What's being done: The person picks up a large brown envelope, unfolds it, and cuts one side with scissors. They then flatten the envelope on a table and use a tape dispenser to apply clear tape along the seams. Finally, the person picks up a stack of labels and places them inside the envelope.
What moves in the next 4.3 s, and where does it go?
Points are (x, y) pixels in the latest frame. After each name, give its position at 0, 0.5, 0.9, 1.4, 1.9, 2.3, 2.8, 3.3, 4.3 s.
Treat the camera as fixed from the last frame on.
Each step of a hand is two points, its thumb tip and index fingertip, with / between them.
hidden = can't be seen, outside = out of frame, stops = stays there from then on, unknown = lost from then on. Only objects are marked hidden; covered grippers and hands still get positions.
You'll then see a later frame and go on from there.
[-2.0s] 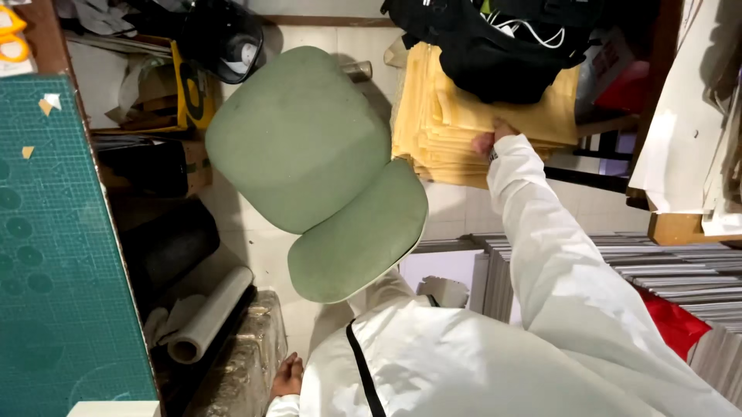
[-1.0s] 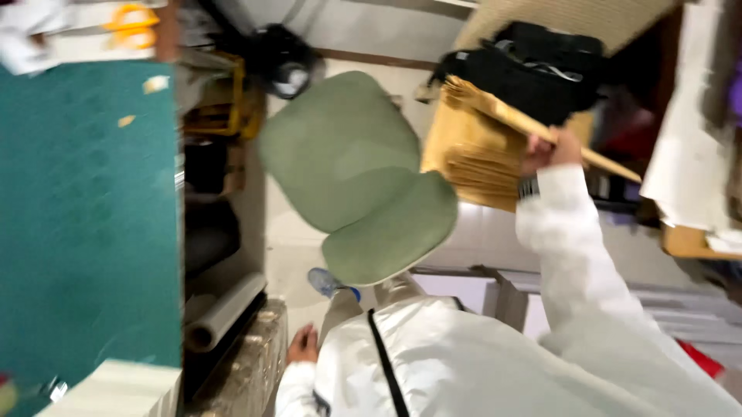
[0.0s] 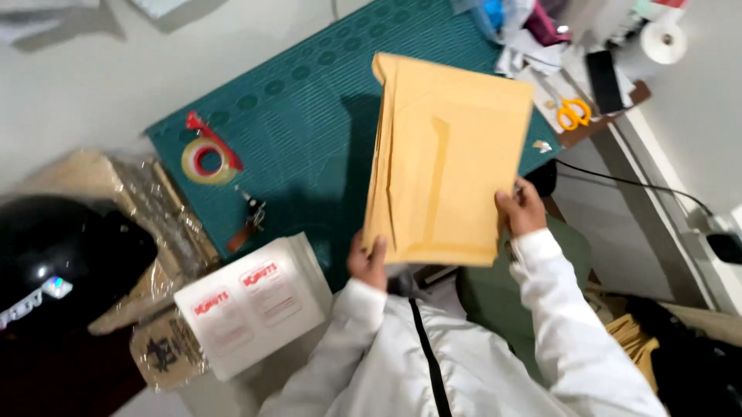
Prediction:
large brown envelope: (446, 162) (421, 178) (415, 175) (442, 143) (447, 102) (426, 76) (428, 103) (429, 116) (427, 132)
left hand: (384, 237)/(371, 227) (382, 240)/(381, 240) (364, 233)/(377, 230) (333, 193)/(323, 191) (405, 168)/(407, 150) (348, 134)/(317, 112) unknown
right hand: (498, 189)/(510, 174) (418, 139)/(417, 115) (416, 126)/(421, 114) (554, 51)/(543, 48) (417, 190)/(411, 148) (535, 33)/(536, 24) unknown

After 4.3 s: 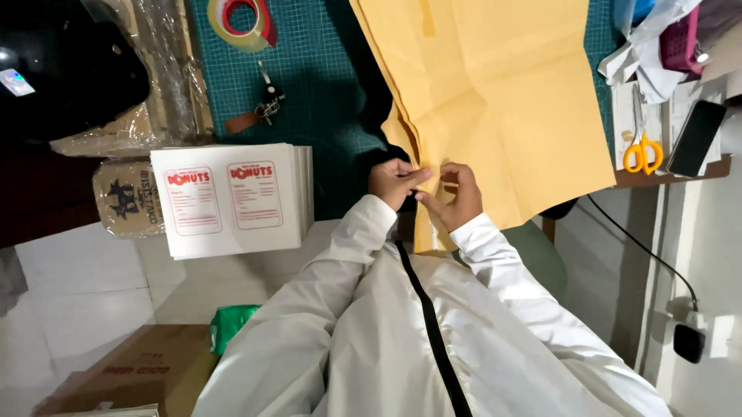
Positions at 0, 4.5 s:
large brown envelope: (493, 104) (366, 98)
orange-handled scissors: (641, 141) (633, 171)
right hand: (415, 195)/(443, 168) (620, 169)/(641, 168)

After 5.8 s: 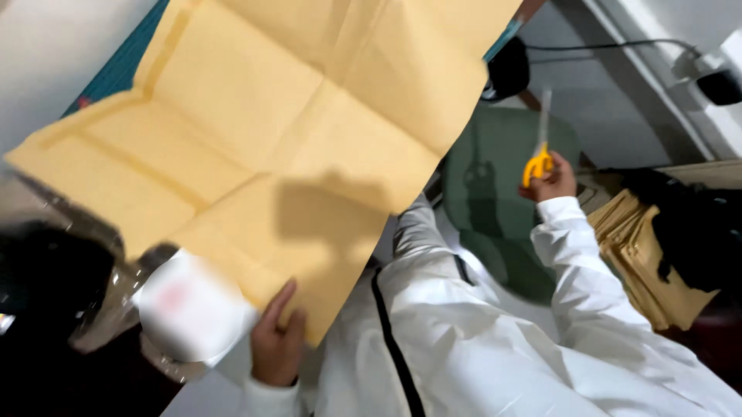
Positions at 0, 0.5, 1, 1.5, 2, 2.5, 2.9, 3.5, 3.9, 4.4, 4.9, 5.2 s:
large brown envelope: (284, 145) (275, 154) (276, 141) (275, 151) (273, 142) (267, 157) (265, 159) (264, 155) (267, 149) (266, 155) (272, 148) (273, 146)
orange-handled scissors: (541, 151) (436, 181) (457, 277) (355, 406) (349, 388) (340, 398) (339, 396) (345, 391) (348, 392) (354, 386) (364, 358) (377, 349)
left hand: (300, 310)/(289, 286) (307, 328)/(301, 296) (327, 316)/(319, 294) (351, 297)/(340, 280) (347, 301)/(335, 280) (340, 351)/(337, 327) (338, 356)/(335, 331) (336, 367)/(332, 340) (329, 357)/(327, 334) (323, 362)/(322, 339) stops
right hand: (533, 178)/(552, 152) (441, 199)/(451, 182) (442, 302)/(446, 273) outside/(334, 403) outside/(324, 381) outside/(322, 388) outside/(323, 388) (366, 410)/(330, 380) (361, 406)/(330, 397) (376, 398)/(332, 400) (386, 369)/(348, 374) (401, 362)/(358, 363)

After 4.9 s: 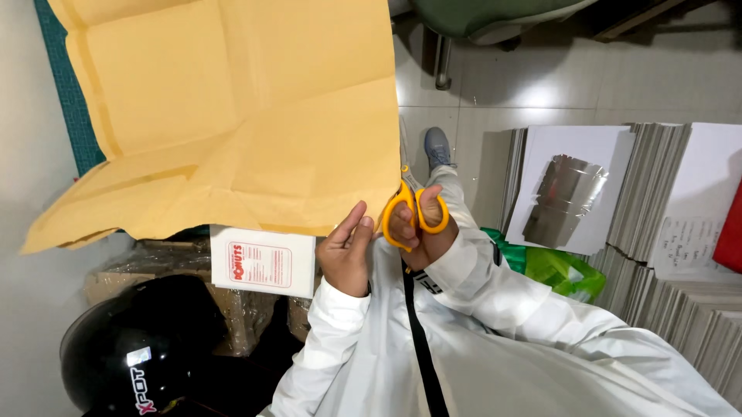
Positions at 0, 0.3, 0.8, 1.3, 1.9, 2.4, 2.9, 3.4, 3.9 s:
large brown envelope: (238, 118) (238, 110) (242, 100) (243, 98) (239, 88) (240, 73) (228, 81) (236, 106) (231, 112)
orange-handled scissors: (409, 191) (410, 169) (411, 152) (413, 135) (415, 110) (415, 81) (409, 72) (411, 92) (415, 92)
left hand: (367, 220)/(354, 203) (365, 222)/(352, 205) (361, 234)/(349, 217) (360, 239)/(353, 226) (357, 242)/(349, 227) (349, 249)/(340, 234) (338, 264)/(327, 247) (328, 282)/(326, 269) (332, 292)/(331, 280)
right hand: (441, 185)/(405, 215) (444, 163)/(403, 196) (439, 147)/(401, 179) (436, 130)/(403, 163) (438, 99)/(405, 133) (439, 69)/(403, 109) (433, 61)/(397, 100) (443, 78)/(404, 108) (444, 76)/(405, 102)

